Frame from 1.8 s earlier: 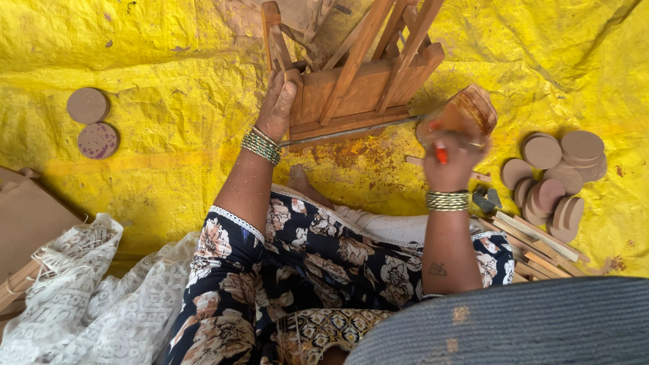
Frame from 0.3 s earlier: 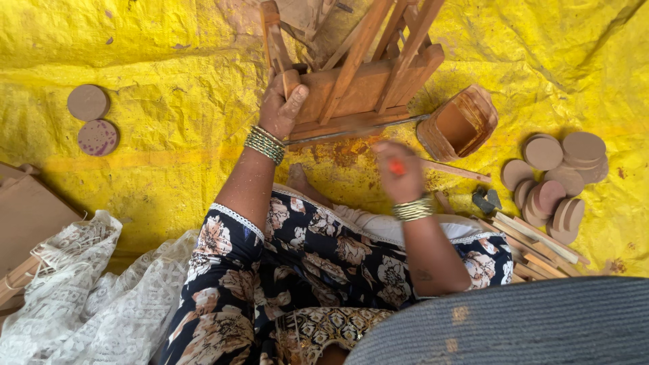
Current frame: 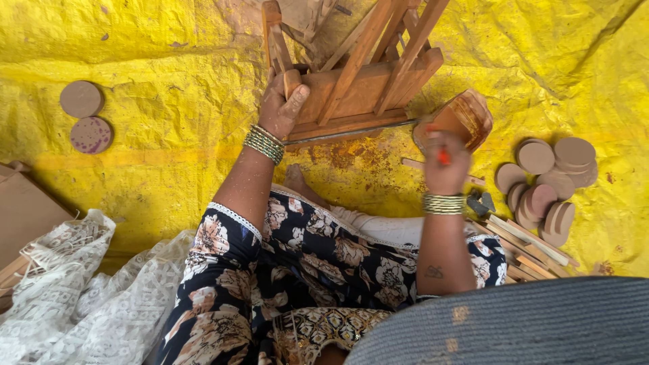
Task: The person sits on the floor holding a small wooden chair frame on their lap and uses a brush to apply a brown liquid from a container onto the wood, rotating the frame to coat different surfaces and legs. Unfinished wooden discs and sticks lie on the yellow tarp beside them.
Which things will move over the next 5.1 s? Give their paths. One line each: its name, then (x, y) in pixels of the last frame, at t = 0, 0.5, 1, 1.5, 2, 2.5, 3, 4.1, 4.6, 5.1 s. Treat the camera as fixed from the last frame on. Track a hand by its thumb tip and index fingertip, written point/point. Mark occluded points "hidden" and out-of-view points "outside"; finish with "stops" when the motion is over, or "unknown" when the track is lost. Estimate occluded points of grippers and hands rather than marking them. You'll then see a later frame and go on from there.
orange-handled paintbrush: (439, 147) (445, 141) (446, 136) (425, 136) (440, 135) (332, 167) (339, 159) (321, 170) (317, 175) (302, 194)
left hand: (308, 87)/(306, 74) (309, 87)/(305, 82) (309, 87)/(307, 84) (307, 89)/(305, 75) (306, 89)/(303, 86) (308, 88)/(302, 89) (308, 87)/(306, 76) (285, 84)/(305, 76) (283, 91)/(299, 76) (265, 77)/(290, 71)
right hand: (431, 139)/(431, 134) (442, 135)/(440, 131) (448, 133)/(444, 133) (447, 133)/(440, 135) (448, 132)/(444, 131) (327, 184)/(328, 173) (339, 171)/(338, 169) (321, 189)/(319, 179) (317, 191)/(314, 182) (303, 205)/(301, 196)

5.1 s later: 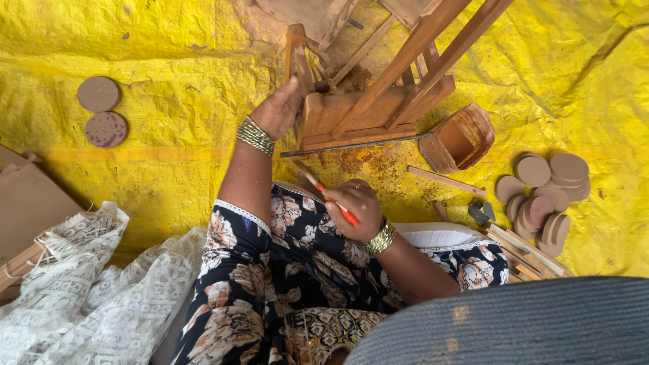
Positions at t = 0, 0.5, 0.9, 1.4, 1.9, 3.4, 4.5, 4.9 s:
small wooden chair frame: (369, 105) (362, 107) (357, 110) (358, 109) (358, 109) (368, 107) (381, 97) (382, 98)
orange-handled paintbrush: (323, 191) (311, 177) (327, 162) (322, 169) (307, 178) (421, 151) (412, 151) (409, 153)
left hand: (294, 79)/(314, 76) (252, 61)/(305, 69) (241, 59)/(295, 63) (244, 60)/(294, 63) (249, 60)/(295, 62) (314, 94)/(299, 51) (325, 91)/(314, 63) (327, 94)/(317, 64)
right hand: (324, 202)/(323, 193) (307, 199)/(310, 188) (322, 186)/(321, 175) (317, 199)/(318, 181) (304, 201)/(304, 192) (414, 162)/(421, 148) (411, 157)/(410, 149) (408, 157)/(409, 154)

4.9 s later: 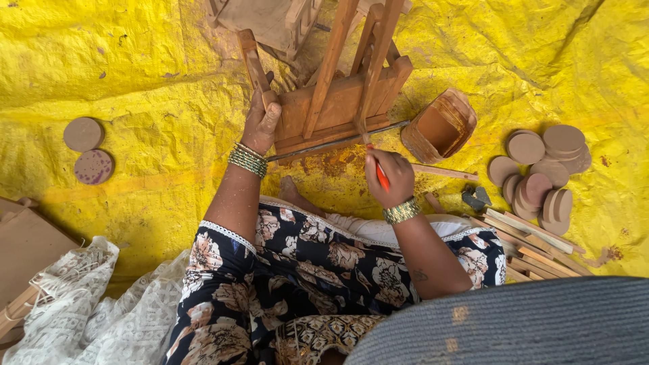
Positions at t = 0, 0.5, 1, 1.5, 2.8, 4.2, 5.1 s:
orange-handled paintbrush: (371, 151) (370, 147) (369, 148) (396, 145) (393, 144) (402, 138) (438, 126)
right hand: (371, 156)/(372, 153) (364, 156)/(366, 147) (367, 156)/(367, 144) (387, 165)/(397, 144) (392, 153)/(393, 141) (403, 151)/(403, 138) (432, 136)/(437, 124)

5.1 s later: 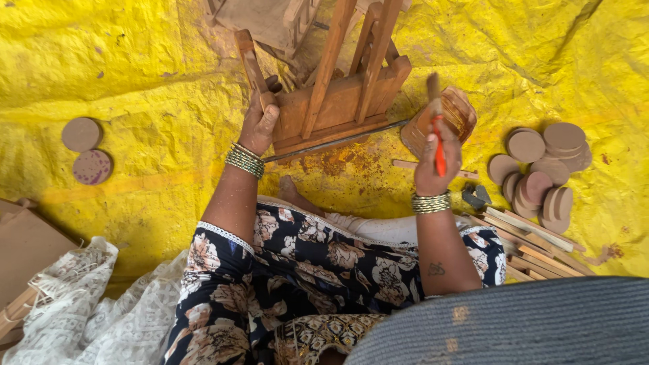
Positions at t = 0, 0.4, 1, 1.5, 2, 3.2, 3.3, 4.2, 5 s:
orange-handled paintbrush: (437, 125) (382, 150) (409, 142) (385, 144) (346, 166) (420, 142) (406, 137) (353, 163) (356, 157)
right hand: (431, 135)/(437, 123) (389, 169)/(385, 155) (404, 143)/(403, 145) (398, 143)/(389, 143) (350, 167)/(348, 165) (416, 132)/(418, 134) (401, 137)/(402, 137) (347, 167)/(349, 167) (357, 160)/(358, 159)

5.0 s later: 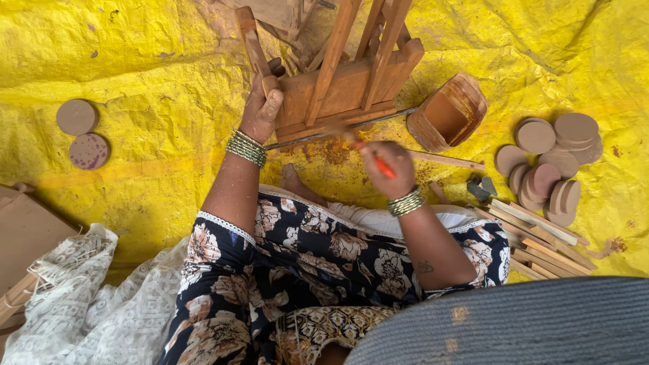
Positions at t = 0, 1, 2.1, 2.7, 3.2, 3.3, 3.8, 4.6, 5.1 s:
small wooden chair frame: (343, 85) (342, 86) (341, 85) (343, 85) (342, 80) (343, 77) (332, 56) (329, 54) (339, 60)
orange-handled paintbrush: (362, 147) (403, 146) (412, 132) (365, 143) (417, 124) (413, 124) (401, 126) (348, 144) (392, 128)
left hand: (279, 93)/(276, 63) (278, 92)/(274, 63) (279, 91)/(275, 63) (280, 92)/(275, 62) (274, 83)/(279, 68) (273, 78)/(279, 66) (256, 40)/(258, 40) (273, 57)/(261, 44) (294, 80)/(273, 62)
right hand: (363, 150)/(364, 149) (395, 133)/(394, 134) (411, 133)/(413, 133) (366, 151)/(367, 145) (413, 126)/(420, 121) (406, 129)/(413, 121) (396, 130)/(399, 122) (357, 158)/(344, 142) (396, 130)/(403, 130)

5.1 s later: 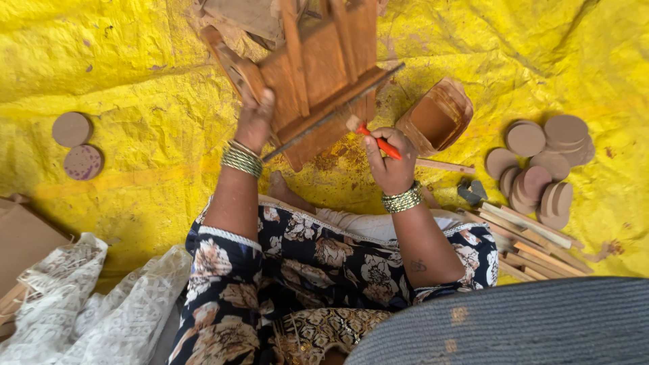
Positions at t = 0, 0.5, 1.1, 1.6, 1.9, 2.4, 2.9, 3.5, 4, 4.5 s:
small wooden chair frame: (316, 69) (337, 85) stops
orange-handled paintbrush: (367, 134) (364, 124) (347, 139) (369, 127) (360, 132) (373, 110) (353, 142) (347, 138) (364, 125) (364, 125)
left hand: (271, 89)/(253, 73) (289, 117)/(279, 92) (290, 119)/(275, 90) (294, 121)/(270, 89) (297, 126)/(270, 91) stops
right hand: (371, 136)/(378, 136) (372, 117)/(371, 119) (344, 141)/(353, 142) (366, 128)/(370, 131) (366, 133)/(367, 134) (365, 136)/(369, 132) (337, 151)/(350, 153) (353, 152)/(348, 142) (371, 148)/(363, 135) (367, 147)/(360, 138)

